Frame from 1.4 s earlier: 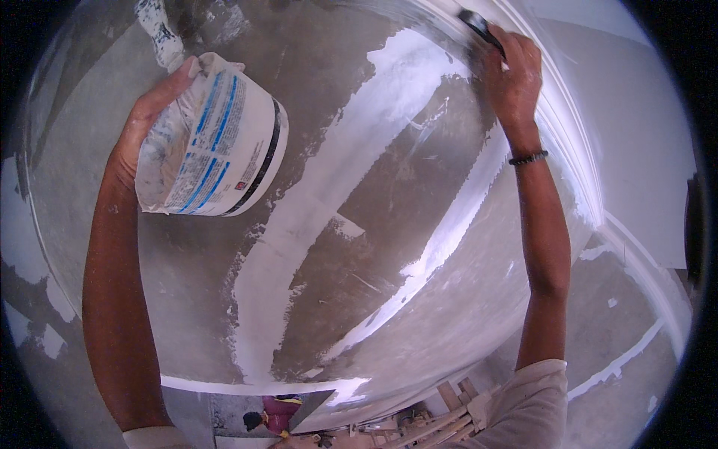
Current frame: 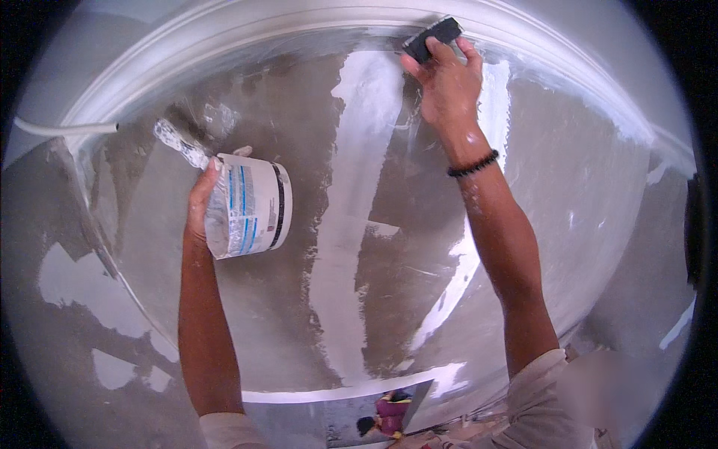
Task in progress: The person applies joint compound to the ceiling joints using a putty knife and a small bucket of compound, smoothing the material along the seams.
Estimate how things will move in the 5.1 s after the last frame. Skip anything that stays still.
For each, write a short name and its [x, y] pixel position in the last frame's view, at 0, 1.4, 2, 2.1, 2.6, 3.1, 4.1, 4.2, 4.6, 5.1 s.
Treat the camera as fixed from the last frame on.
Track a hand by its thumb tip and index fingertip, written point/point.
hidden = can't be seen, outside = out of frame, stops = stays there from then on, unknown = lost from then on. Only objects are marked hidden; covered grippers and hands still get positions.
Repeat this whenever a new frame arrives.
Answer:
white compound bucket with blue label: [247, 205] [250, 203] [243, 207] [244, 207] [242, 208] [251, 207] [339, 273] [343, 283] [358, 300] [366, 289]
compound-caked putty knife: [184, 146] [191, 138] [187, 142] [187, 143] [184, 145] [190, 141] [308, 207] [318, 226] [375, 208] [397, 223]
black flat scraper: [432, 39] [368, 15] [413, 44] [411, 39] [318, 52] [336, 53] [427, 276] [407, 296] [377, 298] [385, 316]
left hand: [210, 158]/[247, 151] [217, 152]/[253, 150] [209, 156]/[245, 151] [209, 156]/[246, 151] [207, 159]/[243, 153] [215, 155]/[252, 151] [326, 225]/[321, 233] [336, 237]/[327, 243] [363, 254]/[344, 253] [372, 260]/[352, 248]
right hand: [431, 44]/[457, 42] [359, 14]/[396, 23] [412, 48]/[439, 56] [407, 36]/[434, 46] [317, 55]/[355, 52] [345, 54]/[375, 49] [448, 274]/[434, 252] [425, 287]/[409, 272] [385, 288]/[379, 282] [391, 302]/[384, 305]

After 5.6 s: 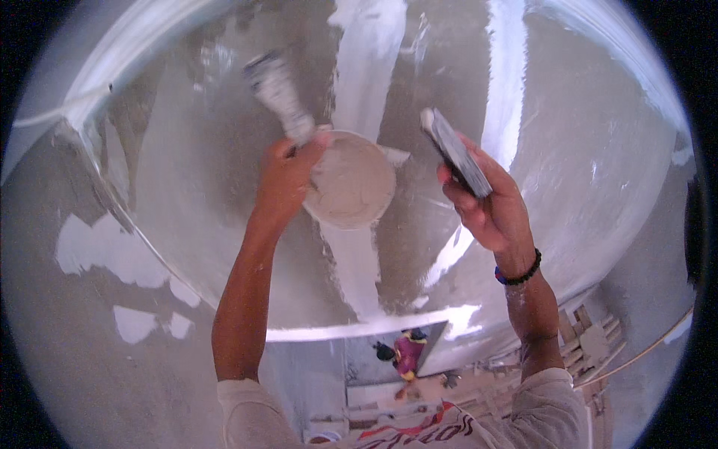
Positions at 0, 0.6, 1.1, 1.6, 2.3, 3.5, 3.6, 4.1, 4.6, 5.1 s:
white compound bucket with blue label: [349, 177] [274, 132] [271, 132] [271, 133] [269, 131] [267, 132] [267, 133] [270, 131] [267, 131] [272, 124]
compound-caked putty knife: [286, 107] [200, 104] [198, 102] [198, 102] [197, 102] [197, 102] [198, 101] [196, 104] [197, 107] [207, 105]
black flat scraper: [455, 153] outside outside outside outside outside outside outside outside outside
left hand: [325, 134]/[327, 143] [222, 98]/[249, 96] [219, 97]/[249, 96] [217, 97]/[248, 93] [213, 99]/[244, 96] [213, 98]/[243, 96] [213, 97]/[244, 95] [214, 99]/[243, 95] [210, 100]/[238, 96] [215, 95]/[246, 92]
right hand: [481, 149]/[446, 135] outside outside outside outside outside outside outside outside outside

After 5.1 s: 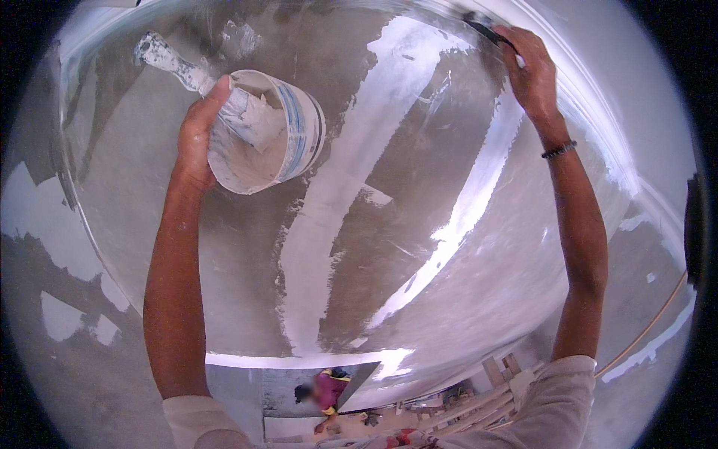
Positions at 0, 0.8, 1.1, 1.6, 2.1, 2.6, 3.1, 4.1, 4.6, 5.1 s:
white compound bucket with blue label: [265, 131] [269, 119] [265, 127] [268, 129] [265, 130] [266, 124] [256, 135] [252, 135] stops
compound-caked putty knife: [204, 85] [238, 94] [243, 105] [250, 111] [251, 113] [227, 95] [196, 79] stops
black flat scraper: [487, 30] [537, 59] [445, 7] [526, 45] [459, 4] [545, 65] [455, 43] [455, 32] [413, 8] [453, 24]
right hand: [508, 45]/[500, 28] [542, 67]/[538, 51] [465, 14]/outside [533, 54]/[527, 38] [472, 11]/outside [551, 80]/[553, 66] [455, 45]/[479, 59] [454, 29]/[474, 48] [416, 9]/[444, 24] [453, 19]/[475, 37]

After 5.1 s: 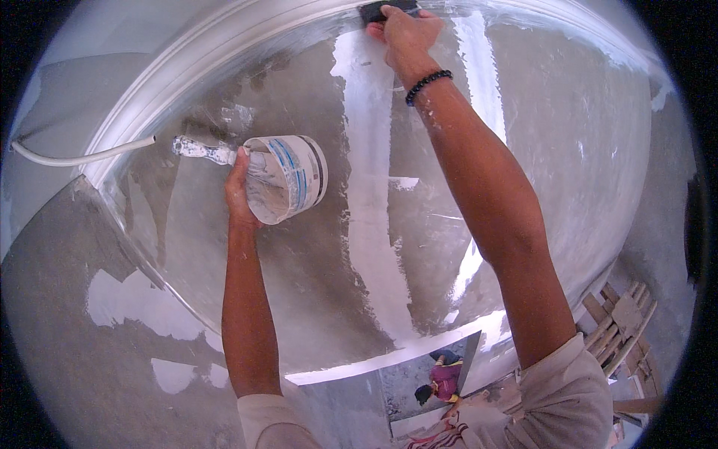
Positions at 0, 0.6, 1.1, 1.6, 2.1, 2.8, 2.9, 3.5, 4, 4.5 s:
black flat scraper: [387, 10] [401, 10] [409, 23] [356, 6] outside [370, 7] [415, 6] [405, 21] [355, 12] [399, 13]
right hand: [383, 8]/[412, 9] [393, 11]/[421, 16] [410, 36]/[419, 14] [381, 5]/outside outside [396, 3]/outside [420, 1]/outside [409, 19]/[429, 16] [346, 18]/[374, 14] [394, 16]/[419, 22]

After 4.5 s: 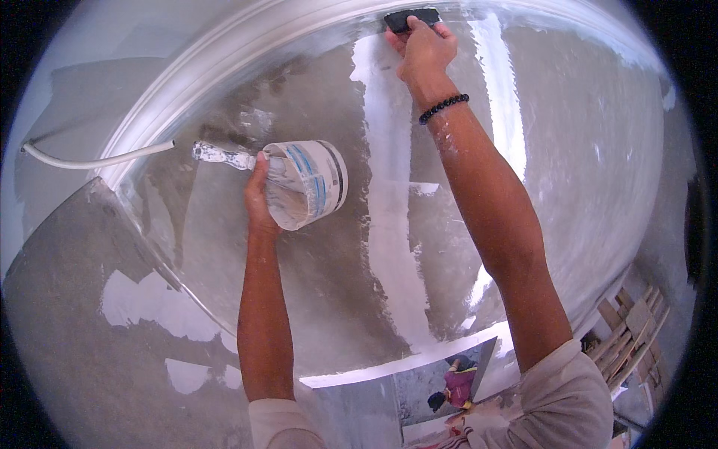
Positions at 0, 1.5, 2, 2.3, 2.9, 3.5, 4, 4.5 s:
black flat scraper: [411, 19] [309, 49] [390, 14] [369, 35] [360, 18] [410, 7] [407, 8] [466, 35]
right hand: [406, 22]/[431, 28] [317, 46]/[348, 39] [382, 15]/[408, 20] [367, 37]/[395, 34] [355, 17]/[386, 13] [403, 5]/[423, 5] [403, 7]/[417, 2] [477, 40]/[466, 27]

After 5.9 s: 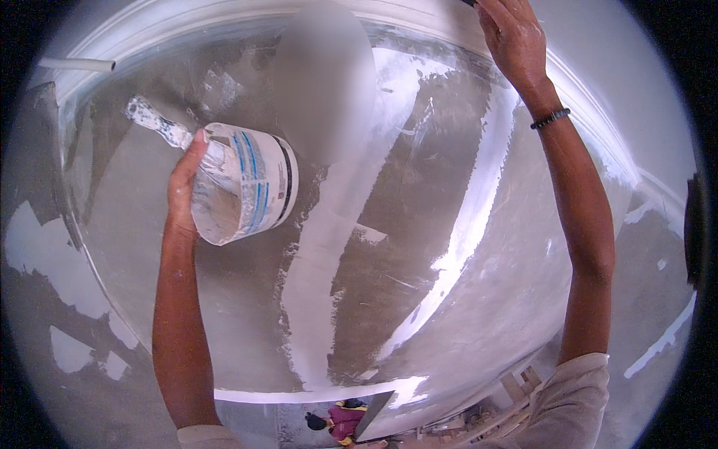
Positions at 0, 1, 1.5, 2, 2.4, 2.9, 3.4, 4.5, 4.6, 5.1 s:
white compound bucket with blue label: [245, 182] [245, 175] [231, 187] [237, 186] [236, 186] [236, 186] [239, 185] [218, 188] stops
compound-caked putty knife: [176, 134] [178, 132] [168, 138] [173, 132] [173, 133] [174, 132] [176, 131] [166, 127] stops
black flat scraper: [469, 2] [481, 1] [465, 49] [449, 4] outside [414, 7] outside outside [379, 6] outside
right hand: [485, 0]/outside [511, 18]/outside [466, 59]/[492, 59] outside/[471, 20] outside/[453, 10] [399, 5]/[434, 21] outside/[457, 9] [341, 2]/[384, 10] [367, 8]/[405, 20] [378, 3]/[417, 13]

